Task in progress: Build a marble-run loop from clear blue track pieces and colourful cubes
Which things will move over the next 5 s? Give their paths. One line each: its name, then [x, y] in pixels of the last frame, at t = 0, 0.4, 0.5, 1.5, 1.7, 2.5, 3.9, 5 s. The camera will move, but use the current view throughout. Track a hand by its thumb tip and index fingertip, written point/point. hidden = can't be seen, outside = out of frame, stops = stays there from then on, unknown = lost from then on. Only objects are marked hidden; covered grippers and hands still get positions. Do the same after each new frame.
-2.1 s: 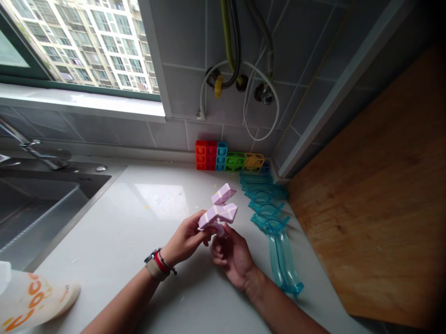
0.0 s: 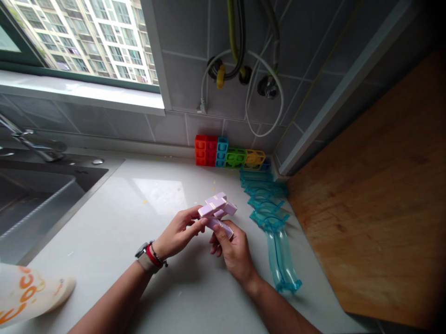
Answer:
lilac twist snake puzzle: [217, 212] [221, 210] [218, 212] [217, 205] [216, 202] [212, 196] [215, 201] [212, 208]
left hand: [208, 219]/[211, 224] [209, 218]/[210, 211] [209, 219]/[209, 212] [210, 213]/[206, 223] [207, 209]/[206, 219] [204, 209]/[211, 213] [214, 216]/[224, 219] [207, 211]/[205, 205]
right hand: [215, 225]/[210, 231] [216, 227]/[213, 222] [215, 228]/[212, 223] [215, 229]/[212, 220] [213, 231]/[211, 221] [211, 232]/[213, 219] [207, 231]/[204, 230] unknown

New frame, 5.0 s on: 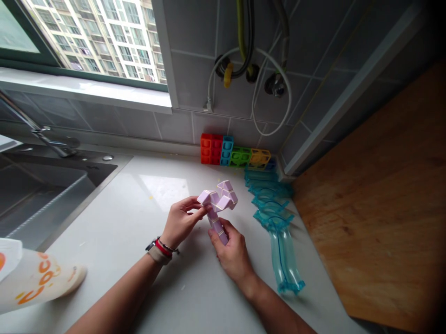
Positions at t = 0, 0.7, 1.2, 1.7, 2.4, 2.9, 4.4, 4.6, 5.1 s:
lilac twist snake puzzle: [216, 205] [208, 209] [207, 207] [200, 216] [200, 215] [198, 204] [202, 202] [199, 204] [211, 225]
left hand: [211, 208]/[209, 202] [199, 200]/[207, 205] [200, 197]/[209, 198] unknown

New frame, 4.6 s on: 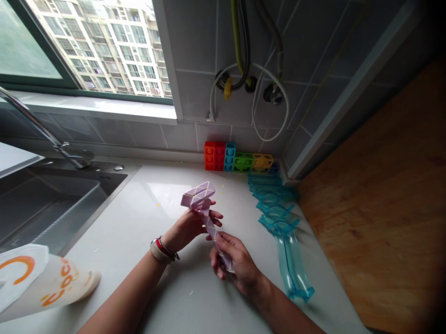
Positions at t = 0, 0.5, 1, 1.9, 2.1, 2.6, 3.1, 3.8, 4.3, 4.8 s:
lilac twist snake puzzle: [205, 210] [217, 230] [215, 231] [219, 242] [207, 260] [219, 248] [222, 247] [217, 244] [211, 249] [191, 204]
left hand: [204, 210]/[215, 203] [214, 229]/[224, 230] [214, 237]/[215, 230] [205, 217]/[219, 208] [220, 227]/[228, 217] [220, 226]/[228, 216] [216, 233]/[227, 231] [211, 233]/[211, 244] [210, 249]/[219, 252] [190, 201]/[200, 197]
right hand: [217, 235]/[208, 241] [226, 230]/[210, 248] [221, 233]/[210, 251] [218, 244]/[204, 253] [199, 281]/[186, 272] [215, 251]/[206, 261] [228, 237]/[212, 258] [214, 245]/[219, 262] [224, 248]/[233, 241] [217, 231]/[214, 215]

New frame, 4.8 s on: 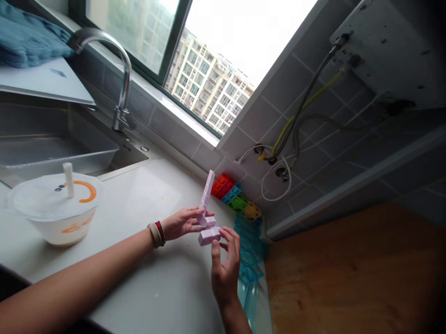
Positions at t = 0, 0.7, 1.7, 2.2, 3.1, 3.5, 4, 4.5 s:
lilac twist snake puzzle: [205, 213] [205, 240] [211, 253] [209, 260] [210, 254] [208, 259] [208, 252] [211, 252]
left hand: [206, 210]/[209, 212] [212, 241]/[211, 240] [203, 245]/[217, 250] [203, 259]/[212, 258] [204, 257]/[209, 252] [203, 266]/[207, 254] [203, 249]/[209, 242] [204, 253]/[214, 243]
right hand: [219, 243]/[219, 231] [216, 253]/[204, 249] [222, 259]/[213, 258] [225, 259]/[212, 267] [225, 261]/[216, 247] [220, 263]/[215, 258] [216, 256]/[212, 255] [223, 255]/[218, 253]

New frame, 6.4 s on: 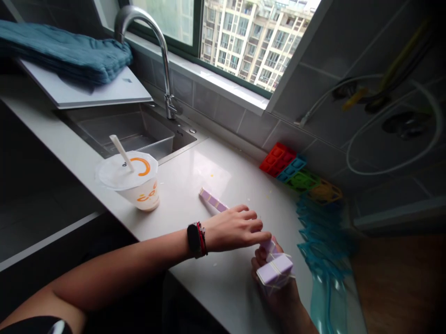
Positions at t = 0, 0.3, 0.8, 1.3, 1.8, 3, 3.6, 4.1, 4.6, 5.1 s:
lilac twist snake puzzle: [268, 252] [275, 264] [273, 263] [314, 273] [199, 311] [191, 276] [191, 293] [215, 292] [232, 265] [220, 295]
left hand: [262, 237]/[266, 237] [269, 243]/[269, 239] [275, 243]/[271, 238] [338, 307]/[330, 295] [220, 323]/[216, 294] [194, 300]/[193, 276] [200, 315]/[197, 288] [225, 327]/[223, 299] [242, 286]/[245, 290] [223, 264]/[238, 278]

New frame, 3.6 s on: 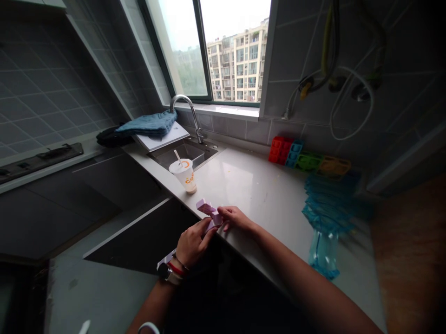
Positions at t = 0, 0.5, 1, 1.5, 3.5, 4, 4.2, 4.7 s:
lilac twist snake puzzle: [211, 220] [222, 219] [231, 206] [227, 223] [226, 210] [224, 208] [224, 208] [225, 202]
left hand: [216, 229]/[216, 223] [226, 229]/[229, 227] [231, 207]/[237, 216] [225, 205]/[234, 211] [232, 219]/[231, 223] [227, 215]/[221, 219] [227, 212]/[224, 212] [223, 209]/[222, 215]
right hand: [216, 209]/[216, 220] [226, 206]/[216, 208] [236, 193]/[228, 202] [238, 195]/[231, 196] unknown

